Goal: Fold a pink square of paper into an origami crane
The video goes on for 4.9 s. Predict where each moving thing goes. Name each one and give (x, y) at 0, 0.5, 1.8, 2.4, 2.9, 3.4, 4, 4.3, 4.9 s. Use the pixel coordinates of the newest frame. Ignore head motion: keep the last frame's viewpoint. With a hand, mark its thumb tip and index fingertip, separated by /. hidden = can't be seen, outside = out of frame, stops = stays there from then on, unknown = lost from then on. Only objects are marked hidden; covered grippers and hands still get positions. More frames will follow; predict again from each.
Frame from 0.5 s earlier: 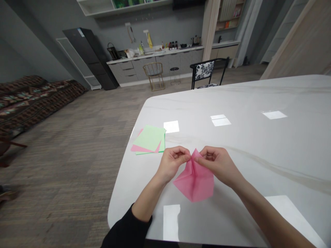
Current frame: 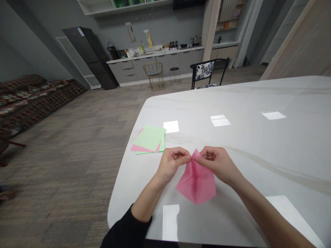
pink creased origami paper: (196, 180) (195, 180) (200, 174) (204, 179) (204, 181) (205, 168) (196, 156) (194, 160) (195, 164)
left hand: (192, 158)/(190, 158) (191, 153)/(190, 155) (195, 163)/(193, 164) (197, 160)/(200, 162) (198, 161)/(200, 164) (191, 151)/(199, 154) (191, 153)/(189, 146) (190, 152)/(190, 149) (192, 154)/(191, 153)
right hand: (195, 157)/(201, 164) (194, 159)/(200, 164) (199, 155)/(203, 158) (197, 157)/(202, 163) (197, 157)/(201, 164) (206, 145)/(203, 156) (208, 143)/(204, 144) (199, 152)/(199, 154) (198, 154)/(199, 161)

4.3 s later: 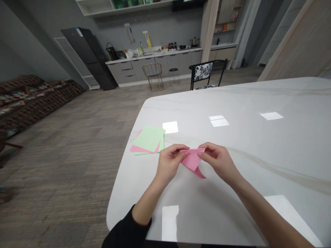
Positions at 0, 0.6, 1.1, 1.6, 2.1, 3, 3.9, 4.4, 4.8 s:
pink creased origami paper: (193, 160) (194, 164) (193, 163) (194, 168) (196, 160) (198, 170) (188, 163) (190, 161) (186, 163)
left hand: (189, 152)/(189, 149) (191, 154)/(190, 154) (190, 153)/(188, 151) (193, 156)/(192, 159) (188, 152)/(187, 155) (190, 153)/(189, 164) (184, 147)/(185, 146) (185, 148)/(187, 148) (174, 142)/(182, 144)
right hand: (198, 152)/(198, 154) (197, 154)/(198, 161) (198, 152)/(199, 156) (196, 155)/(197, 159) (206, 144)/(206, 147) (197, 155)/(197, 159) (195, 157)/(186, 147) (197, 151)/(191, 143) (197, 161)/(179, 156)

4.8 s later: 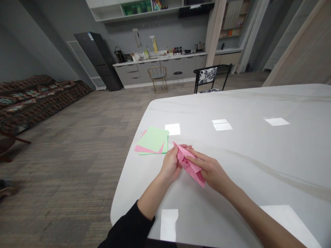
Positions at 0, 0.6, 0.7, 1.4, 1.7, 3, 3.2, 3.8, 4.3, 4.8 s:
pink creased origami paper: (190, 165) (188, 178) (189, 180) (191, 179) (193, 179) (195, 181) (195, 179) (200, 184) stops
left hand: (179, 143)/(187, 146) (189, 149)/(193, 158) (192, 152)/(197, 161) (193, 151)/(200, 158) (193, 152)/(196, 162) (194, 153)/(195, 160) (194, 153)/(193, 162) (195, 154)/(197, 157) stops
right hand: (201, 163)/(184, 157) (197, 156)/(191, 165) (193, 160)/(191, 170) (193, 162)/(195, 173) (194, 162)/(197, 170) (197, 158)/(195, 165) (196, 158)/(196, 165) (196, 156)/(199, 167) (196, 159)/(197, 167) (195, 159)/(196, 168)

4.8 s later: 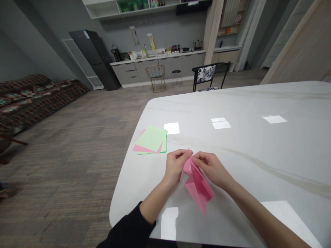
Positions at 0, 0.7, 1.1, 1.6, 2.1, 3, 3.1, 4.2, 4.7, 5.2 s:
pink creased origami paper: (197, 183) (197, 184) (196, 182) (196, 177) (197, 177) (198, 181) (198, 181) (196, 175) (186, 157) (197, 163)
left hand: (192, 152)/(193, 155) (189, 152)/(191, 154) (187, 150)/(189, 155) (192, 152)/(192, 156) (193, 153)/(193, 156) (190, 150)/(189, 153) (191, 151)/(190, 154) (188, 148)/(187, 152) (181, 144)/(181, 148) (190, 161)/(194, 153)
right hand: (193, 158)/(194, 167) (193, 159)/(194, 168) (192, 161)/(195, 167) (192, 159)/(196, 167) (194, 157)/(194, 165) (194, 159)/(197, 167) (194, 158)/(196, 166) (195, 157)/(196, 163) (192, 165)/(187, 148) (204, 148)/(201, 153)

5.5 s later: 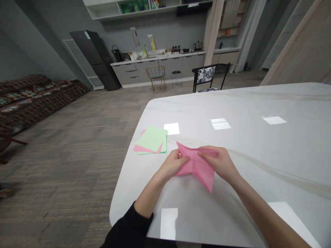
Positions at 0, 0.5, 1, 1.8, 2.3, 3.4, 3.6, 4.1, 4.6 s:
pink creased origami paper: (197, 164) (202, 166) (202, 169) (200, 172) (200, 174) (201, 178) (201, 178) (201, 180) (199, 183)
left hand: (189, 160)/(192, 156) (191, 161)/(198, 149) (197, 157)/(192, 158) (199, 167)/(197, 163) (200, 166)/(197, 164) (199, 159)/(197, 165) (200, 161)/(198, 166) (200, 163)/(197, 169) (196, 155)/(198, 161)
right hand: (200, 151)/(197, 153) (207, 144)/(205, 150) (205, 145)/(203, 151) (200, 154)/(206, 147) (198, 159)/(201, 149) (199, 158)/(200, 147) (199, 158)/(201, 148) (201, 152)/(204, 147) (200, 152)/(198, 157)

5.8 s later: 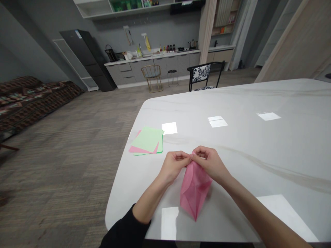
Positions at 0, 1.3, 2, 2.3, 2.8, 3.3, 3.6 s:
pink creased origami paper: (195, 187) (195, 181) (193, 183) (192, 183) (193, 185) (195, 181) (195, 181)
right hand: (193, 156)/(193, 158) (195, 150)/(195, 154) (194, 150)/(194, 154) (191, 154)/(193, 157) (194, 153)/(194, 156) (195, 150)/(195, 154) (196, 149)/(196, 153)

